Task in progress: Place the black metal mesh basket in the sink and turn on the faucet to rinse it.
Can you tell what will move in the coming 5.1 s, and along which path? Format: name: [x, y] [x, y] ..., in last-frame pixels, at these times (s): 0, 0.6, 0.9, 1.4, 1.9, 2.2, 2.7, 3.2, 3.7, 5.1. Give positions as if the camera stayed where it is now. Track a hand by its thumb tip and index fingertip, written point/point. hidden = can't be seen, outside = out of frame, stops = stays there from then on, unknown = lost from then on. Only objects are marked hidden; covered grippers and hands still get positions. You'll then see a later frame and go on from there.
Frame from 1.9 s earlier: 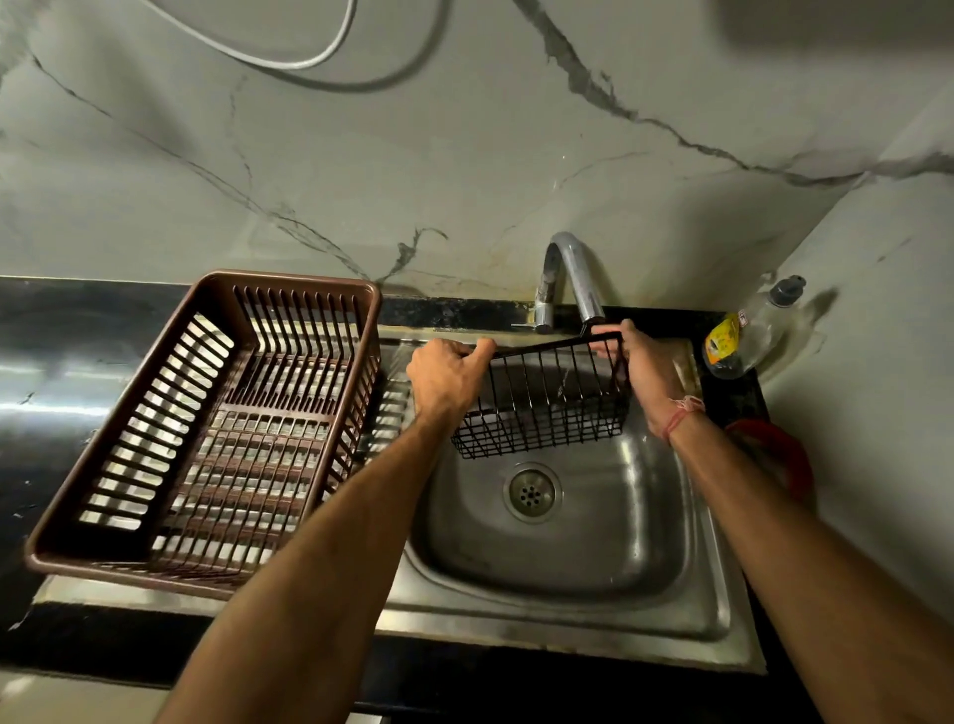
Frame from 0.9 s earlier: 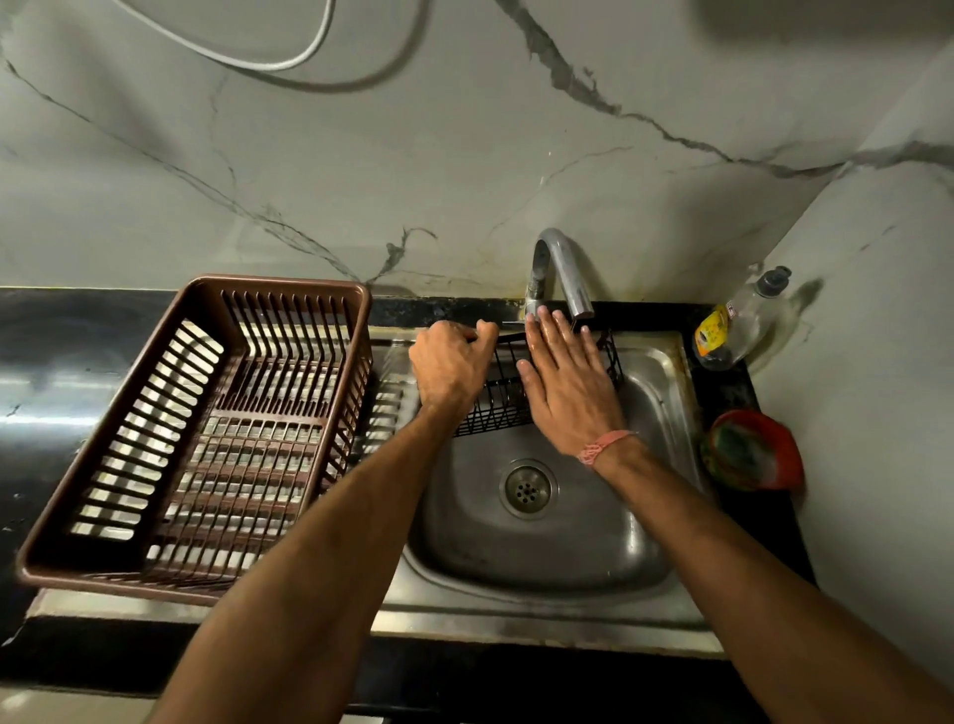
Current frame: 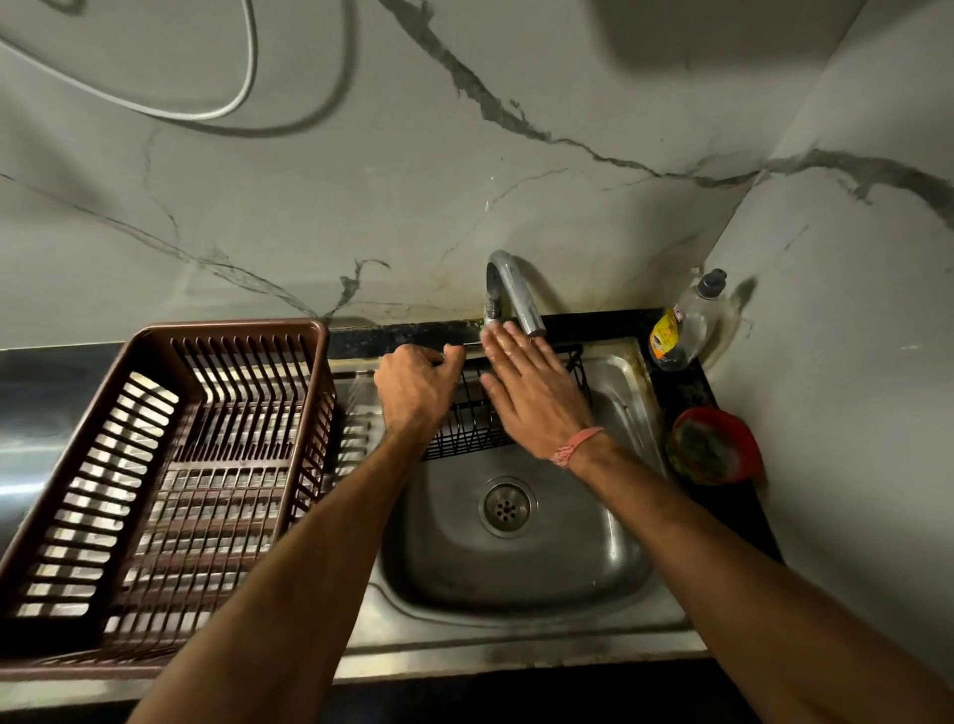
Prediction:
black wire mesh basket: [489, 403] [501, 407] [505, 411] [514, 426] [506, 437] [509, 428] [494, 419] [513, 426] [521, 412] [509, 413]
left hand: [450, 341]/[445, 387] [461, 340]/[455, 385] [440, 322]/[451, 388] [481, 335]/[484, 383] [486, 348]/[486, 382] [493, 327]/[503, 384] [460, 348]/[464, 392] [491, 354]/[485, 389] [491, 319]/[472, 367] [491, 331]/[483, 383]
right hand: [488, 376]/[493, 332] [507, 344]/[520, 370] [538, 342]/[535, 365] [495, 332]/[510, 364] [506, 341]/[512, 372] [530, 338]/[535, 376] [530, 325]/[515, 347] [525, 339]/[542, 378] [550, 340]/[554, 380] [549, 334]/[545, 368]

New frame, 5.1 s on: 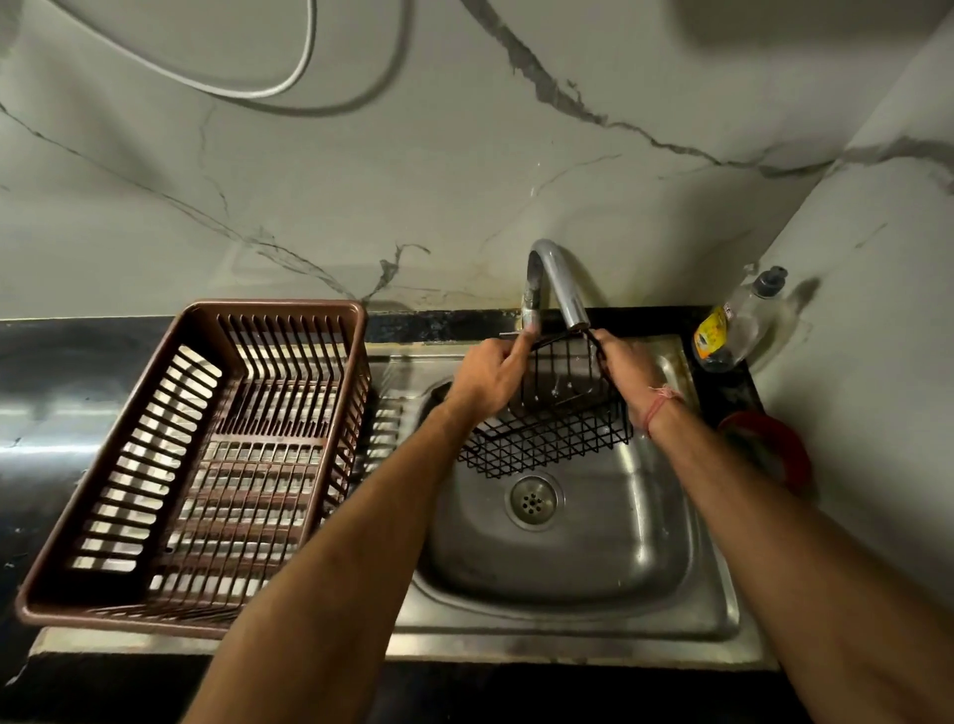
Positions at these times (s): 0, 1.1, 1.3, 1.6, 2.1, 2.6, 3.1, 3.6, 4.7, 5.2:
black wire mesh basket: [544, 406] [546, 417] [549, 416] [556, 430] [555, 417] [559, 436] [563, 434] [569, 416] [539, 403] [549, 405]
left hand: [531, 322]/[520, 374] [509, 324]/[495, 367] [516, 311]/[502, 358] [553, 306]/[533, 361] [529, 314]/[528, 355] [500, 336]/[502, 371] [497, 356]/[516, 379] [485, 363]/[511, 384] [453, 383]/[477, 385] [502, 342]/[492, 348]
right hand: [590, 327]/[583, 362] [587, 345]/[601, 391] [588, 350]/[599, 391] [561, 328]/[546, 367] [603, 333]/[604, 358] [605, 325]/[589, 324] [512, 406]/[533, 348] [507, 416]/[517, 359] [634, 374]/[626, 398] [643, 341]/[622, 390]

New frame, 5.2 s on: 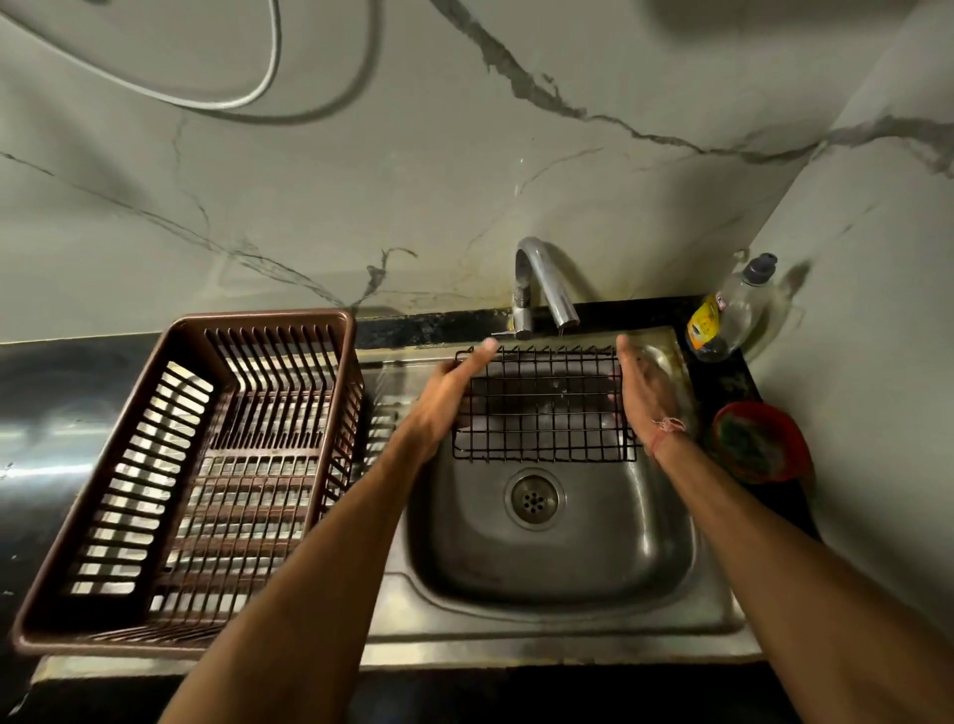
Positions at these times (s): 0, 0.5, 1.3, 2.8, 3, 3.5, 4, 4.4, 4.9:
black wire mesh basket: [544, 405] [546, 399] [527, 396] [528, 394] [540, 392] [540, 395] [529, 392] [532, 388] [541, 387]
left hand: [493, 344]/[484, 350] [510, 363]/[488, 366] [483, 354]/[476, 378] [481, 365]/[475, 378] [492, 362]/[493, 376] [496, 363]/[495, 379] [486, 359]/[478, 373] [492, 357]/[472, 373] [499, 349]/[496, 367]
right hand: [636, 336]/[616, 385] [634, 325]/[627, 380] [541, 382]/[557, 331] [542, 377]/[565, 328] [508, 386]/[518, 331] [507, 392]/[526, 337] [543, 384]/[566, 334] [562, 363]/[590, 317] [527, 389]/[554, 337]

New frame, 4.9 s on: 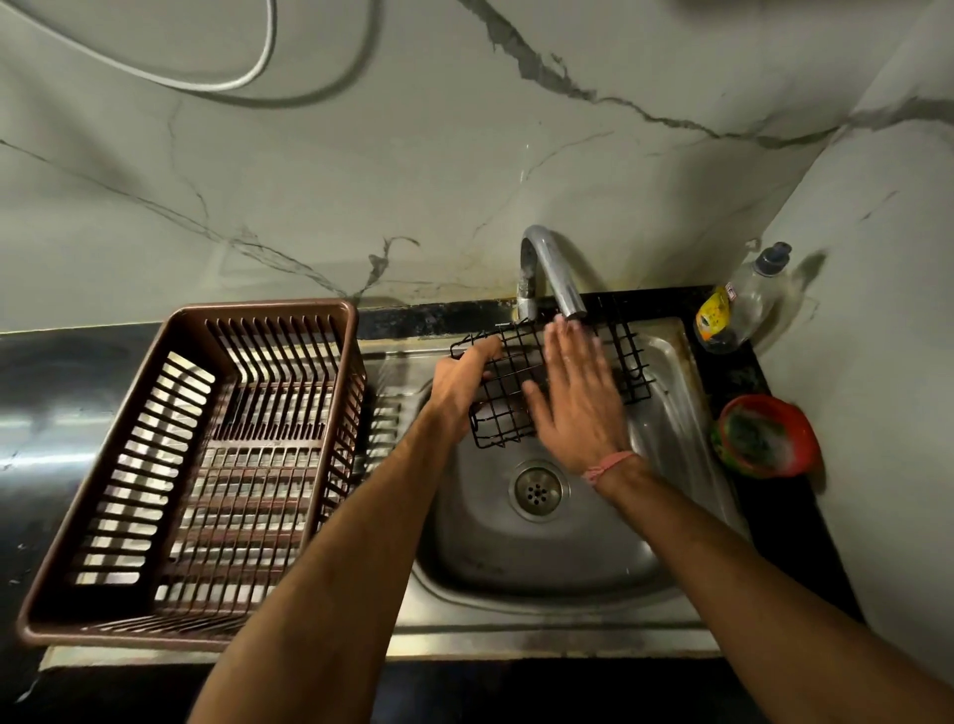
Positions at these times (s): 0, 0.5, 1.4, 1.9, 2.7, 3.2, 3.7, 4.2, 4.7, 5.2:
black wire mesh basket: [546, 379] [560, 381] [556, 438] [554, 420] [567, 425] [579, 415] [585, 423] [581, 401] stops
left hand: [504, 341]/[500, 359] [505, 336]/[511, 358] [536, 320]/[527, 355] [529, 381]/[533, 395] [515, 358]/[547, 398] [510, 356]/[543, 387] [520, 359]/[563, 390] [508, 350]/[539, 377] [508, 338]/[531, 363] [512, 344]/[547, 371]
right hand: [532, 382]/[560, 328] [494, 452]/[518, 352] [573, 355]/[563, 370] [630, 332]/[578, 366] [571, 381]/[583, 322] [526, 411]/[526, 356] [550, 389]/[584, 344] [528, 417]/[528, 360] [522, 420]/[518, 365] [530, 400]/[542, 346]

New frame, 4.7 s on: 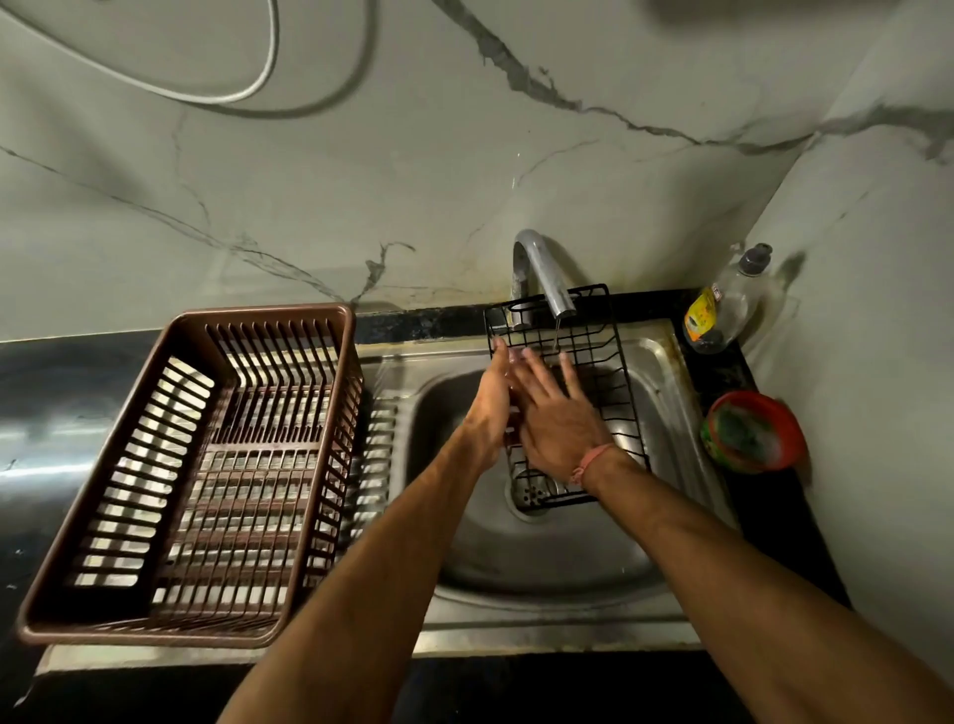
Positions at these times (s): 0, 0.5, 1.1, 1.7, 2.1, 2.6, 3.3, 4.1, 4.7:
black wire mesh basket: [568, 397] [569, 399] [564, 405] [589, 417] [543, 404] [535, 391] [518, 382] [501, 383] [523, 413]
left hand: [501, 337]/[524, 362] [505, 343]/[539, 370] [497, 348]/[519, 372] [521, 345]/[547, 374] [482, 357]/[523, 385] [466, 356]/[488, 373] [471, 347]/[492, 371] [462, 325]/[445, 409] [483, 326]/[483, 332]
right hand: [516, 419]/[512, 365] [524, 399]/[534, 346] [517, 436]/[505, 385] [546, 382]/[581, 338] [509, 475]/[498, 422] [555, 469]/[567, 456] [541, 485]/[562, 453] [562, 346]/[566, 370] [573, 325]/[571, 351]

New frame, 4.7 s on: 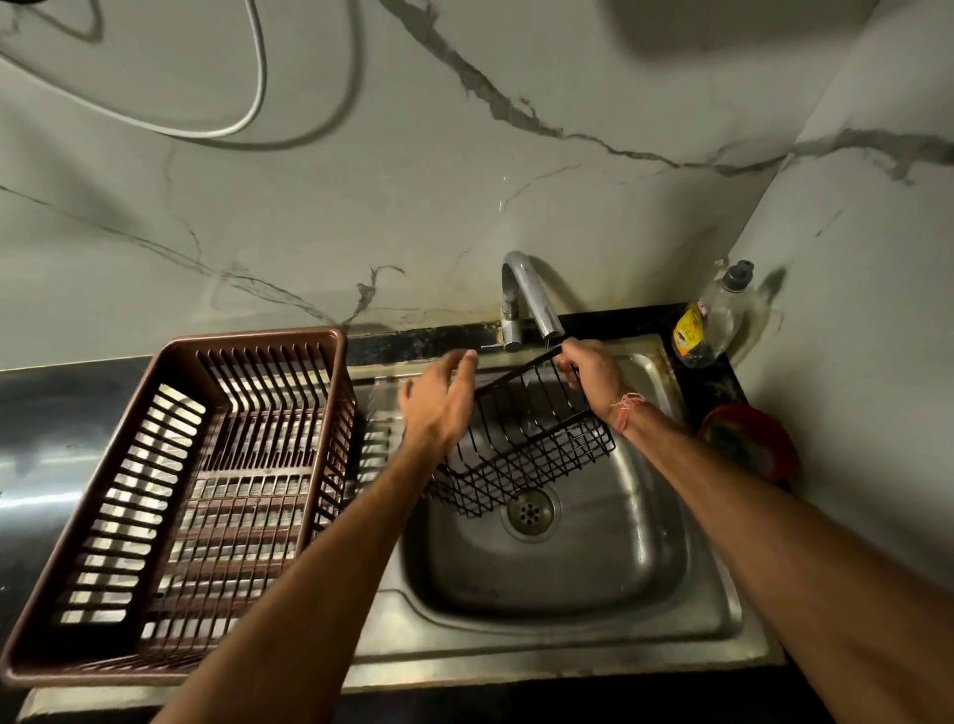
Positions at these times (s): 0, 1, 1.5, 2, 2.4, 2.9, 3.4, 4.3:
black wire mesh basket: [516, 433] [505, 441] [514, 439] [514, 436] [511, 442] [524, 452] [539, 434] [544, 426]
left hand: [474, 348]/[474, 352] [451, 369]/[463, 405] [467, 373]/[478, 399] [465, 372]/[485, 394] [461, 370]/[477, 397] [480, 364]/[495, 399] [464, 377]/[464, 415] [481, 358]/[488, 392]
right hand: [562, 344]/[561, 370] [508, 348]/[497, 336] [511, 332]/[504, 370] [508, 336]/[508, 370] [512, 344]/[497, 360] [509, 342]/[510, 376] [572, 341]/[579, 359] [568, 356]/[558, 382]

